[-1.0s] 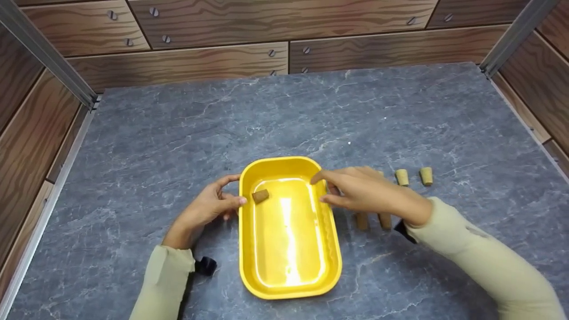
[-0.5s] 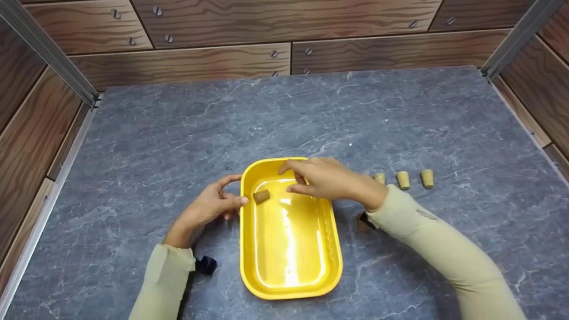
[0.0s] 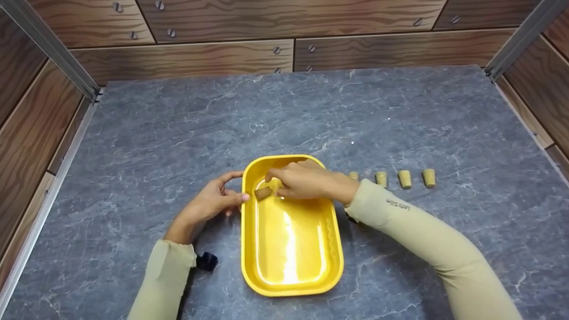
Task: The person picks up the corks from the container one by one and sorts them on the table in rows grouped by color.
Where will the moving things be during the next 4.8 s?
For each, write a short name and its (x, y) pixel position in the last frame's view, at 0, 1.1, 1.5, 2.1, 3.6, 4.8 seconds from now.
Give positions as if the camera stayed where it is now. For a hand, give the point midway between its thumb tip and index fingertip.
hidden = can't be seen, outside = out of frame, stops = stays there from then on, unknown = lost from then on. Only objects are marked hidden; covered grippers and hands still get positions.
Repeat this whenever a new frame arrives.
dark brown cork: (263, 193) (268, 199) (270, 207) (267, 216) (331, 184) (432, 200)
right hand: (280, 191) (282, 202) (281, 207) (274, 214) (337, 190) (436, 204)

